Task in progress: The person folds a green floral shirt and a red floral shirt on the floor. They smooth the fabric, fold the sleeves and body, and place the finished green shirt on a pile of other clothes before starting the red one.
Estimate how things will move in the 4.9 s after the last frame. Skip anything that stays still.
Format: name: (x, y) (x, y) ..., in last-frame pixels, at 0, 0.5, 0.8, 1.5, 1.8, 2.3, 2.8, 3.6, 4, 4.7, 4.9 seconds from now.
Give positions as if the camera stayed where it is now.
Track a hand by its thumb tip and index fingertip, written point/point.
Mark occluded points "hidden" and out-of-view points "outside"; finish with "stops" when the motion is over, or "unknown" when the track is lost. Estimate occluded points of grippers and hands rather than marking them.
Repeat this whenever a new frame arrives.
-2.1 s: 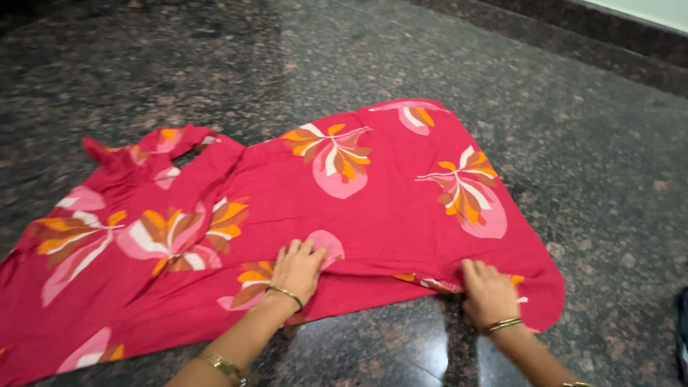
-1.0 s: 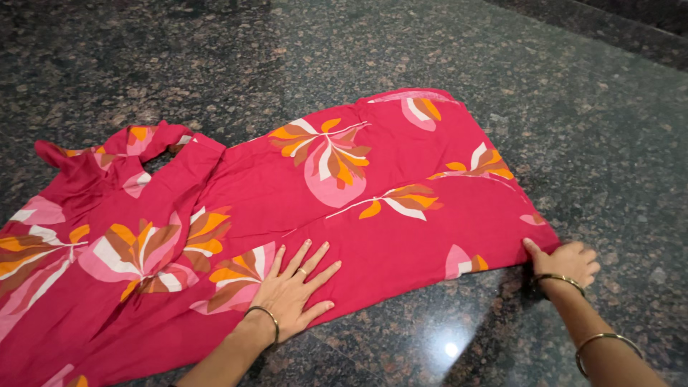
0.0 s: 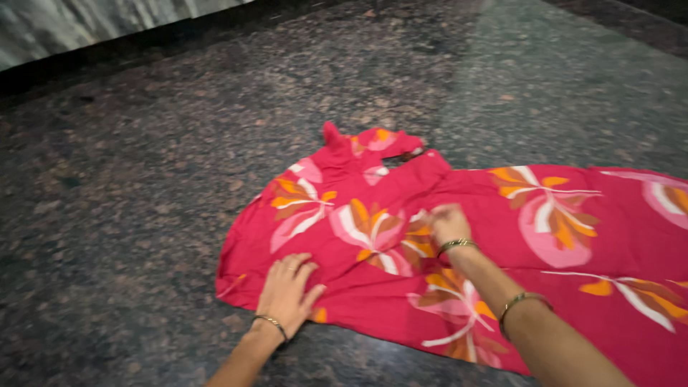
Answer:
red floral shirt: (473, 253) (444, 256) (429, 251) (456, 251) (461, 256) (463, 264) (470, 263) (465, 269) (437, 293) (421, 294) (418, 294)
left hand: (322, 287)/(314, 264) (330, 313)/(322, 263) (331, 315)/(328, 288) (307, 292)/(294, 288) (298, 267)/(285, 274) (292, 300)/(264, 304) (336, 344)/(361, 310) (304, 318)/(345, 304) (258, 348)/(303, 327) (394, 218)/(395, 199) (402, 213)/(406, 195)
right hand: (421, 214)/(433, 214) (380, 138)/(387, 136) (321, 111)/(323, 84) (512, 277)/(508, 286) (478, 299)/(496, 284) (502, 296)/(527, 277) (532, 352)/(536, 316) (604, 384)/(582, 344) outside/(582, 380) (463, 224)/(451, 199) (456, 223)/(443, 201)

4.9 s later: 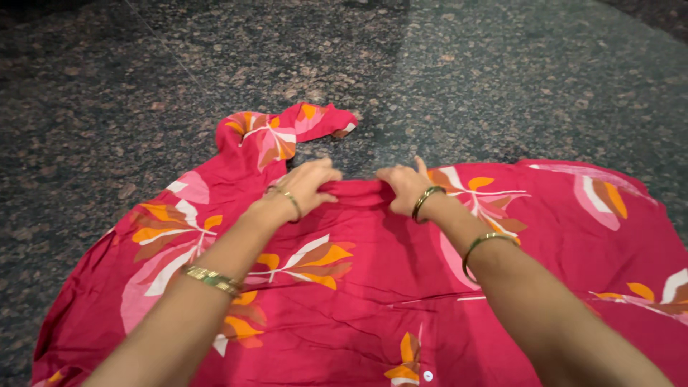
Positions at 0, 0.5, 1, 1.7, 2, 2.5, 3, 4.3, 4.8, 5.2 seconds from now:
red floral shirt: (360, 288) (363, 314) (359, 317) (366, 317) (357, 322) (357, 319) (356, 328) (345, 318) (372, 308) (378, 308)
left hand: (334, 200)/(336, 180) (314, 220)/(322, 214) (296, 313)/(316, 296) (295, 322)/(312, 306) (288, 333)/(310, 316) (285, 333)/(310, 314) (282, 345)/(302, 321) (66, 231)/(162, 211) (179, 229)/(175, 228) (135, 247)/(127, 251)
right hand: (397, 204)/(382, 180) (643, 225)/(637, 226) (656, 350)/(651, 332) outside (645, 379)/outside (652, 386)/outside (488, 351)/(500, 304) (181, 341)/(162, 339) (262, 273)/(238, 267) (262, 281)/(250, 243)

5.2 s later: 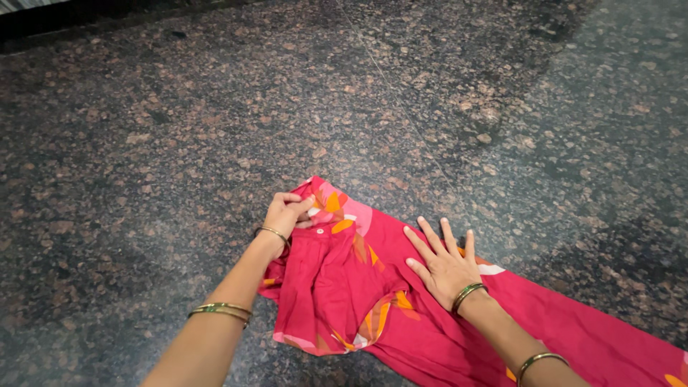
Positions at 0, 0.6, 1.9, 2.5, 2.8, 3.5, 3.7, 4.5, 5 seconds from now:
red floral shirt: (521, 328) (536, 329) (536, 362) (584, 375) outside (528, 360) (517, 357) (519, 359) (487, 334)
left hand: (311, 197)/(300, 199) (322, 250)/(319, 253) (384, 279)/(358, 265) (398, 270)/(355, 282) (361, 310)/(351, 290) (378, 271)/(372, 248) (393, 340)/(392, 260) outside/(547, 342) outside
right hand: (410, 263)/(407, 227) (359, 272)/(361, 200) (523, 269)/(520, 254) (379, 172)/(395, 162) (467, 186)/(477, 174) (524, 350)/(534, 317) (531, 364)/(543, 323) outside outside

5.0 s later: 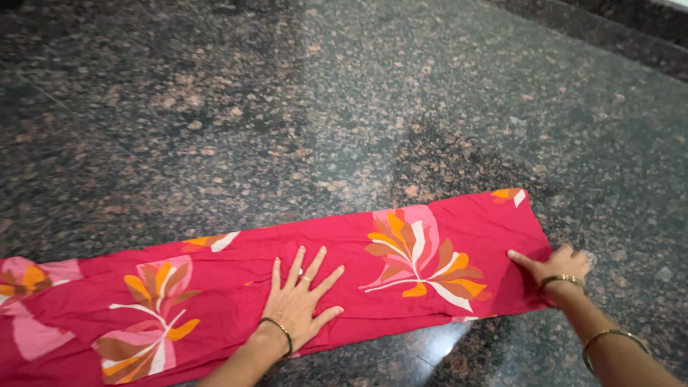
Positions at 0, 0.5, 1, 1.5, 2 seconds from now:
red floral shirt: (274, 285) (299, 284) (259, 293) (230, 304) (222, 304)
left hand: (340, 311)/(345, 264) (365, 290)/(362, 251) (229, 260)/(255, 257) (273, 280)/(243, 261) (244, 266)/(244, 239)
right hand: (510, 256)/(561, 246) (553, 227)/(578, 220) (320, 263)/(332, 212) (280, 279)/(289, 260) (298, 203)/(292, 197)

